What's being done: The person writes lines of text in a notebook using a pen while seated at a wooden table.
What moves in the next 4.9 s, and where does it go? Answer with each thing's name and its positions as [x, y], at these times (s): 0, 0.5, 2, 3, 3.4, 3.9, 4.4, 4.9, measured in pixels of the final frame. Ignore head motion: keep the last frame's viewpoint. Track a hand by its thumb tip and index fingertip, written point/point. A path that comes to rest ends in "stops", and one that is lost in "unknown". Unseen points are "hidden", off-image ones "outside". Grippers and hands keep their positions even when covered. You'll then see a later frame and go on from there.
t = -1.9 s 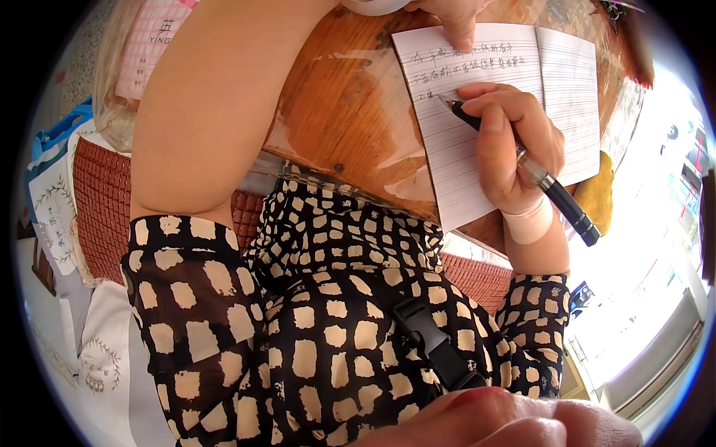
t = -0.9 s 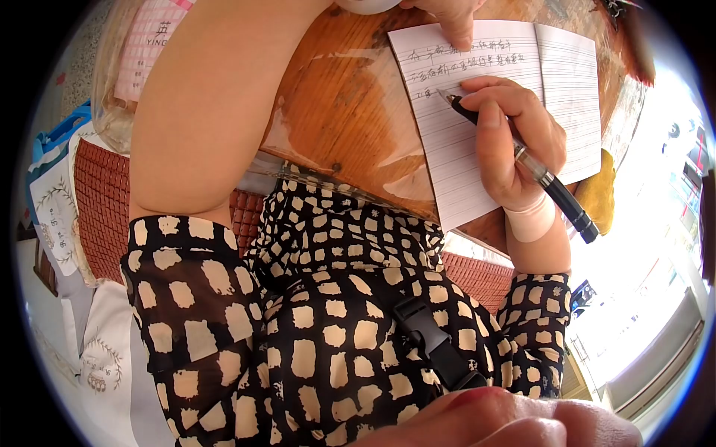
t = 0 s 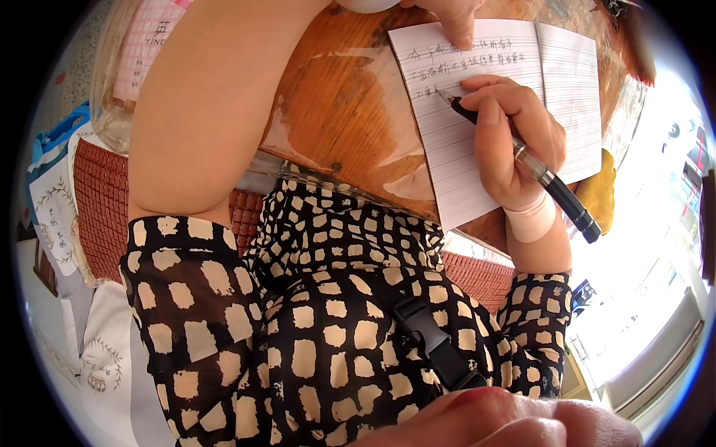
black pen: [526, 160] [526, 156] [534, 152] [541, 151] [536, 147] [546, 148] stops
right hand: [477, 102]/[474, 106] [479, 96]/[476, 101] [487, 93]/[484, 99] [490, 92]/[486, 100] [490, 87]/[486, 97] [495, 91]/[489, 98] stops

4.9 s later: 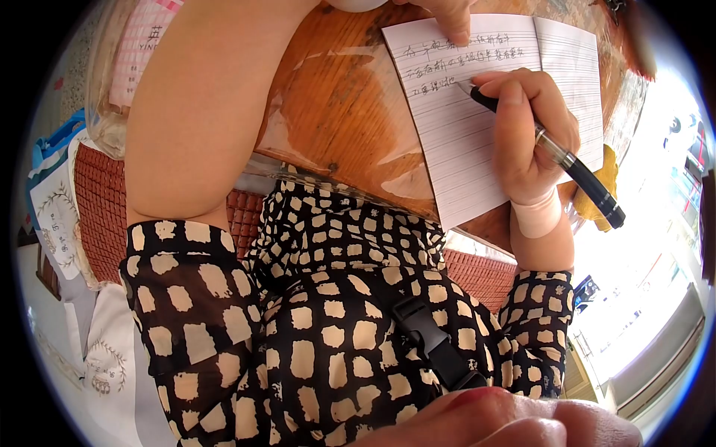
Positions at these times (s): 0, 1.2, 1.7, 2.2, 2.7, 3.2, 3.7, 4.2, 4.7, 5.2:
right hand: [498, 83]/[490, 91] [507, 82]/[498, 89] [513, 81]/[503, 88] stops

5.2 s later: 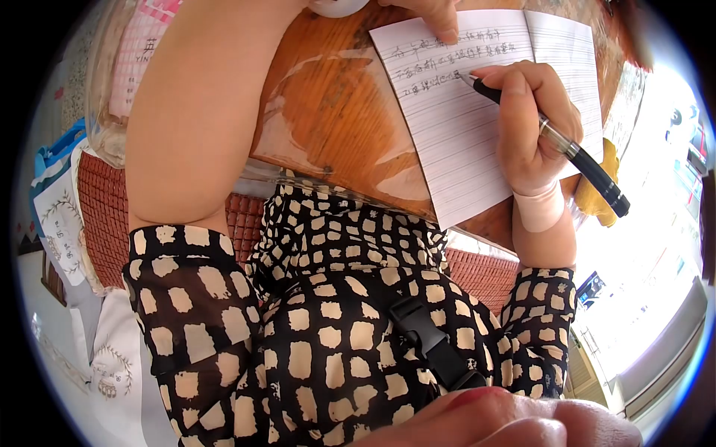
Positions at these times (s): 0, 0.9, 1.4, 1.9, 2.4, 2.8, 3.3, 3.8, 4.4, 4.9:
black pen: [550, 134] [554, 133] [564, 103] [564, 120] [547, 138] [544, 136] [537, 144] [532, 147] stops
left hand: [453, 39]/[434, 4] [450, 41]/[433, 6] [444, 37]/[428, 2] [446, 37]/[427, 2] [448, 38]/[426, 3] [451, 40]/[428, 4] [438, 38]/[416, 2] [435, 41]/[412, 5] stops
right hand: [502, 76]/[493, 82] [507, 74]/[496, 81] [537, 60]/[507, 63] [531, 75]/[513, 79] [502, 84]/[499, 85] [498, 84]/[500, 86] [493, 93]/[501, 97] [488, 95]/[499, 100] [488, 95]/[499, 100] [493, 98]/[497, 99]

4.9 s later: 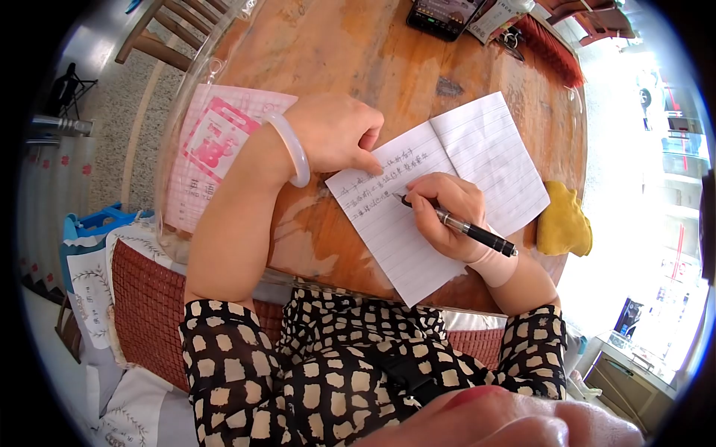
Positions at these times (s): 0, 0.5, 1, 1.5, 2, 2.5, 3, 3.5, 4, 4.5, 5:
black pen: [453, 221] [455, 222] [455, 215] [464, 187] [463, 169] [467, 170] [468, 168] [462, 163] [464, 162] [461, 168] [457, 166]
left hand: [373, 172]/[353, 150] [372, 171]/[352, 150] [376, 169]/[352, 147] [329, 147]/[295, 143] [242, 165]/[226, 165] [115, 160]/[117, 162] [155, 207]/[175, 202] [160, 219]/[183, 209] [146, 210]/[153, 212] [147, 210]/[162, 214] [179, 205]/[185, 200]
right hand: [416, 200]/[418, 200] [413, 200]/[417, 201] [416, 195]/[421, 196] [425, 176]/[423, 180] [426, 165]/[418, 165] [429, 161]/[421, 165] [429, 160]/[421, 162] [428, 156]/[418, 160] [429, 155]/[420, 160] [429, 163]/[424, 167] [427, 162]/[420, 166]

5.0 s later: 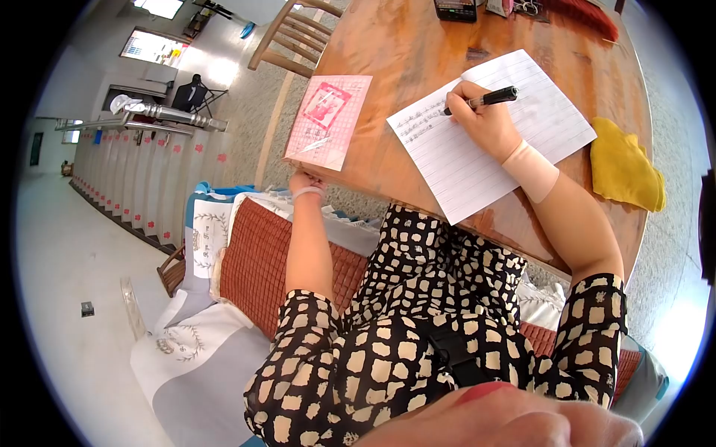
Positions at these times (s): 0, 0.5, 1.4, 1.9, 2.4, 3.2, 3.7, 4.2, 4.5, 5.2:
black pen: [479, 101] [479, 100] [477, 104] [479, 103] [479, 103] [484, 41] [473, 39] [467, 45] [675, 286] hidden
left hand: [301, 163]/[306, 160] [274, 120]/[279, 125] [305, 124]/[302, 127] stops
right hand: [448, 97]/[451, 105] [450, 97]/[451, 106] [446, 101]/[448, 108] [445, 101]/[446, 108] [445, 99]/[443, 103] [490, 39]/[481, 35] [479, 31]/[478, 31] [465, 34]/[458, 36] unknown

